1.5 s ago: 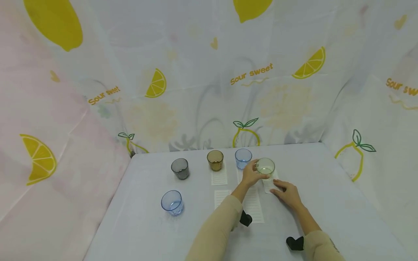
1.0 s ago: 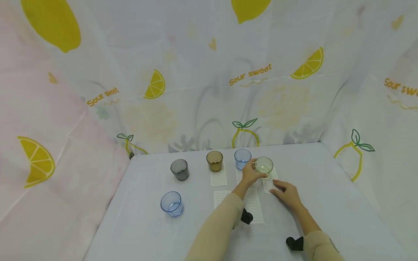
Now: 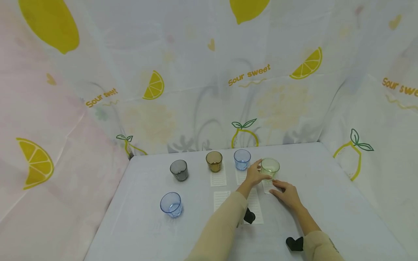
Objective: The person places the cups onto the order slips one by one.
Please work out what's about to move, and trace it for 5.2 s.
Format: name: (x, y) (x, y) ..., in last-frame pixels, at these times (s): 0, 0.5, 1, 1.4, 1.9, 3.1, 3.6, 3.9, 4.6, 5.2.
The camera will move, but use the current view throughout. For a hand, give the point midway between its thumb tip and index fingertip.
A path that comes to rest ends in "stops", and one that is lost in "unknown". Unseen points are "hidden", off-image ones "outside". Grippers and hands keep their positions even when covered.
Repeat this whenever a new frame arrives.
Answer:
left hand: (264, 169) (259, 175) (241, 180) (214, 187) (168, 197) (164, 209) unknown
right hand: (269, 187) (269, 187) (269, 187) (269, 189) (260, 192) (216, 217) (215, 219) (218, 220) stops

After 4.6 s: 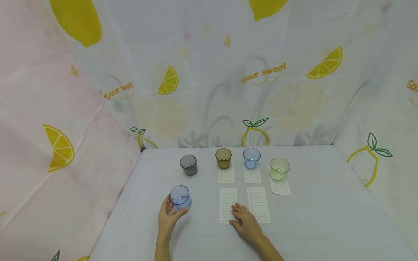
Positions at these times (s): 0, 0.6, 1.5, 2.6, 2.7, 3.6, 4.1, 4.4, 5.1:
blue glass cup: (180, 197) (180, 197) (180, 197) (197, 192) (199, 191) (217, 188) (223, 189) (226, 190) (229, 193)
left hand: (174, 203) (174, 202) (174, 199) (192, 193) (193, 192) (212, 188) (218, 190) (221, 191) (224, 194)

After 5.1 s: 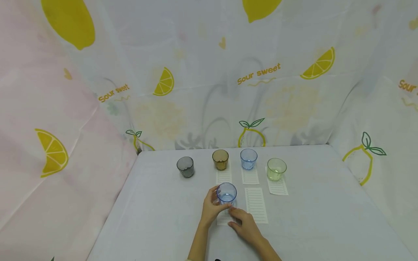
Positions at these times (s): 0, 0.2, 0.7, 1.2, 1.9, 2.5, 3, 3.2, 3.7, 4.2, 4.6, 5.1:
left hand: (222, 196) (222, 196) (222, 197) (222, 197) (223, 196) (216, 195) (185, 182) (177, 176) (170, 168) (174, 166) (177, 166) (181, 169)
right hand: (225, 218) (225, 218) (225, 218) (226, 218) (225, 218) (226, 218) (249, 215) (261, 216) (268, 224) (267, 227) stops

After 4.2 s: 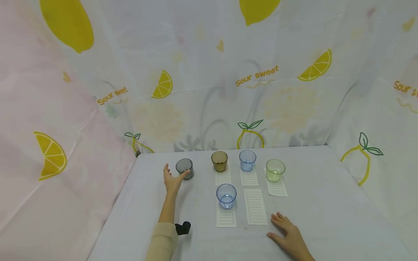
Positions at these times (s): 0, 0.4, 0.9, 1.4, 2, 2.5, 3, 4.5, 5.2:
right hand: (266, 228) (265, 228) (264, 229) (263, 226) (249, 226) (253, 223) stops

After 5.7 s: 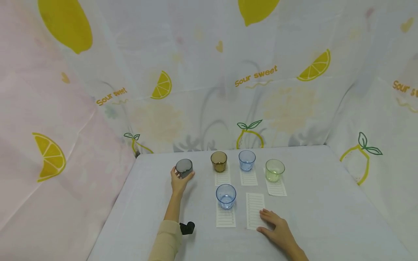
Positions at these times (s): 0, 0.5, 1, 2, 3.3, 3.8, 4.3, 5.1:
gray glass cup: (184, 168) (185, 168) (184, 168) (192, 162) (203, 156) (206, 154) (212, 152) (227, 159)
left hand: (180, 170) (180, 170) (180, 169) (186, 162) (196, 156) (200, 154) (205, 153) (222, 161)

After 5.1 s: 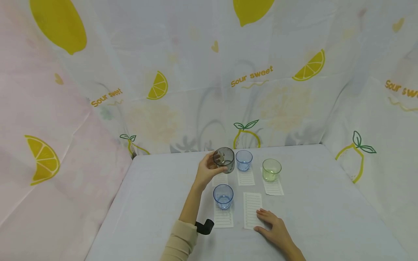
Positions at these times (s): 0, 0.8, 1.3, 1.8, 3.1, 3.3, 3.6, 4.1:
gray glass cup: (224, 159) (240, 171) (250, 178) (252, 184) (255, 193) stops
left hand: (219, 161) (235, 172) (245, 178) (247, 184) (251, 193) stops

